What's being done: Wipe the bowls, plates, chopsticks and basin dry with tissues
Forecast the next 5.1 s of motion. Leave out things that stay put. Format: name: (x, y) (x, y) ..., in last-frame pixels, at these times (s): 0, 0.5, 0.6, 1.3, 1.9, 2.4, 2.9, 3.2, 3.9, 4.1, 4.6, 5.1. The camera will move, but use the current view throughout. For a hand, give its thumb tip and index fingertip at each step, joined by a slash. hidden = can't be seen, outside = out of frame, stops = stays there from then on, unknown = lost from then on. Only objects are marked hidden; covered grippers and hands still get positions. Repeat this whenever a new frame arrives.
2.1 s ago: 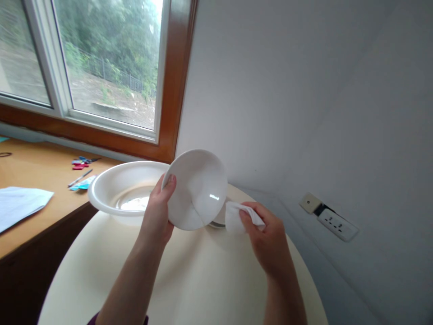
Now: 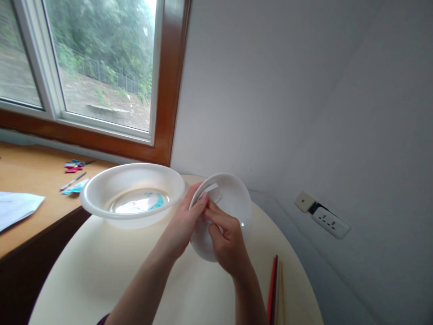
white ceramic bowl: (222, 209) (216, 207) (214, 207) (202, 194) (183, 187) (185, 189) (182, 185) (192, 189) (209, 192) (206, 184) (201, 200) (210, 221)
white tissue: (212, 193) (207, 193) (209, 193) (214, 206) (237, 220) (216, 196) (212, 215) (217, 218) (228, 217) (214, 217) (221, 219) (234, 219)
left hand: (210, 192)/(212, 183) (199, 188)/(203, 179) (201, 189)/(206, 179) (184, 184)/(186, 170) (156, 174)/(156, 166) (163, 175)/(163, 165) (154, 177)/(155, 165) (164, 175)/(169, 165) (199, 192)/(179, 163) (202, 200)/(186, 170) (181, 214)/(191, 183) (187, 230)/(209, 188)
right hand: (211, 223)/(195, 200) (194, 225)/(185, 197) (194, 223)/(189, 195) (211, 233)/(202, 204) (251, 210)/(246, 225) (219, 205)/(207, 198) (203, 203)/(206, 199) (204, 205)/(200, 218) (218, 201)/(214, 200) (210, 200)/(206, 200) (211, 207)/(212, 215) (226, 204)/(234, 219)

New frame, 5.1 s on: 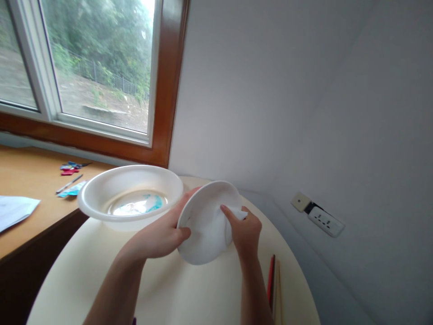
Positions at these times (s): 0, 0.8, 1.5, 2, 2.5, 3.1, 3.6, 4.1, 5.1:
white ceramic bowl: (208, 222) (212, 223) (212, 238) (209, 278) (217, 218) (191, 198) (201, 208) (217, 245) (197, 218)
white tissue: (232, 219) (243, 220) (245, 219) (209, 223) (283, 239) (249, 214) (231, 237) (250, 200) hidden
left hand: (186, 231)/(208, 190) (188, 229)/(205, 191) (190, 233)/(215, 197) (208, 243)/(225, 241) (201, 208)/(203, 199) (192, 193)/(190, 191) (195, 193)/(191, 191) (207, 215)/(208, 211) unknown
right hand: (224, 205)/(232, 220) (249, 204)/(239, 213) (248, 204)/(242, 214) (215, 206)/(212, 217) (302, 212)/(286, 227) (254, 205)/(252, 217) (223, 237)/(228, 210) (264, 202)/(248, 190) (221, 209)/(194, 207)

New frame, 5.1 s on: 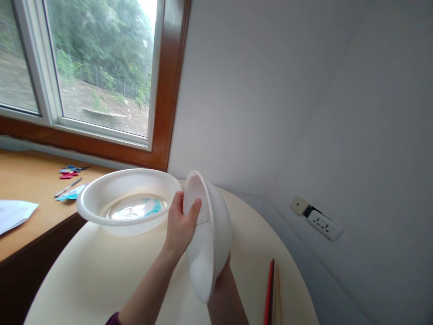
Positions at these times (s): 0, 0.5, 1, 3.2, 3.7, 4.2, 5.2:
white ceramic bowl: (193, 217) (190, 212) hidden hidden (209, 203) (199, 196) (204, 208)
white tissue: hidden hidden (202, 231) (232, 218) (245, 226) (228, 227) (221, 236)
right hand: (219, 213)/(193, 211) (214, 207)/(197, 203) (219, 205)/(203, 203) (229, 221)/(220, 206) (243, 213)/(237, 232) (217, 215)/(222, 232) (220, 221)/(214, 228)

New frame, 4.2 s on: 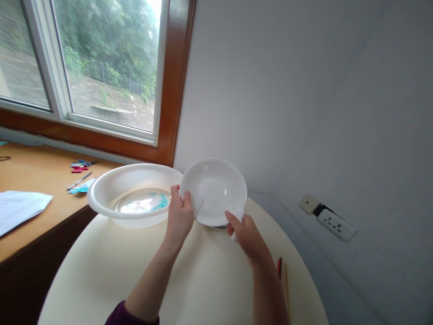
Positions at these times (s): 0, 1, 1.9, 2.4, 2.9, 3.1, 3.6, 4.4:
white ceramic bowl: (213, 191) (214, 204) (215, 209) (214, 209) (217, 211) (217, 211) (217, 211) (212, 199)
white tissue: (237, 224) (228, 233) (230, 231) (230, 226) (234, 232) (235, 232) (235, 231) (210, 235)
stack of small plates: (215, 225) (215, 225) (215, 225) (215, 225) (215, 225) (215, 225) (215, 225) (210, 214)
left hand: (188, 191)/(186, 190) (196, 188)/(193, 187) (195, 187)/(193, 186) (197, 188)/(193, 186) (200, 190)/(198, 189) (200, 190)/(198, 188) (195, 186)/(193, 185) (201, 188)/(198, 186)
right hand: (225, 211)/(230, 228) (226, 217)/(221, 224) (228, 219)/(222, 228) (227, 220)/(223, 233) (231, 227)/(228, 230) (231, 226)/(235, 223) (231, 225)/(229, 225) (207, 220)/(211, 214)

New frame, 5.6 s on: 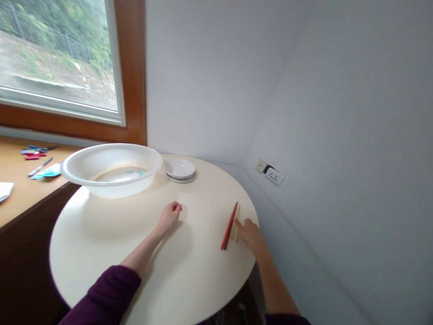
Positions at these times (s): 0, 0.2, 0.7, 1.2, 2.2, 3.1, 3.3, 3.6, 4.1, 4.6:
white tissue: hidden hidden (181, 213) (186, 212) (195, 209) (193, 199) stops
dark brown chopstick: (231, 227) (227, 223) (182, 217) (183, 214) (184, 186) (195, 189) (195, 187) (195, 187) (202, 190) (202, 190)
red chopstick: (228, 227) (224, 226) (179, 219) (175, 220) stops
light wooden chopsticks: (236, 226) (219, 220) (176, 207) (178, 215) stops
left hand: (181, 205)/(181, 212) (179, 206)/(180, 213) (170, 205)/(172, 210) (173, 207)/(175, 212) (183, 200)/(181, 209) (188, 205)/(186, 215) (188, 206)/(187, 216) (188, 205)/(188, 216) (190, 208)/(187, 211) (190, 208)/(188, 217)
right hand: (233, 218)/(240, 226) (223, 218)/(229, 222) (179, 213)/(182, 214) (183, 211)/(183, 218) (200, 199)/(200, 199) (209, 193)/(198, 189) (202, 197)/(195, 189) (192, 201)/(191, 195) stops

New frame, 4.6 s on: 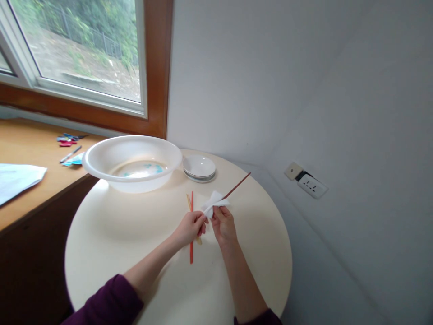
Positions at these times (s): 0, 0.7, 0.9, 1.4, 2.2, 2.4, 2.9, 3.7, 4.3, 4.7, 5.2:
white tissue: (214, 203) (217, 203) (218, 203) (219, 203) (239, 202) (242, 203) (244, 205) (228, 203) (226, 205) (218, 205) (215, 204)
dark brown chopstick: (225, 197) (227, 201) (228, 201) (230, 202) (217, 206) (217, 205) (214, 204) (192, 200) (182, 224) (192, 228) (199, 227)
left hand: (209, 216)/(206, 226) (210, 215)/(201, 220) (206, 211)/(203, 223) (206, 212)/(200, 219) (191, 200)/(186, 211) (189, 200)/(186, 207) (188, 198)/(185, 199) (184, 193)/(187, 197) (190, 204)/(197, 200) (199, 213)/(207, 211) (205, 217)/(207, 226)
right hand: (214, 205)/(214, 203) (216, 204)/(216, 203) (217, 204)/(217, 203) (218, 204)/(219, 202) (239, 202)/(241, 202) (241, 203)/(244, 203) (245, 205)/(247, 205) (231, 202)/(232, 202) (227, 205)/(227, 199) (221, 204)/(220, 199) (216, 204)/(214, 207)

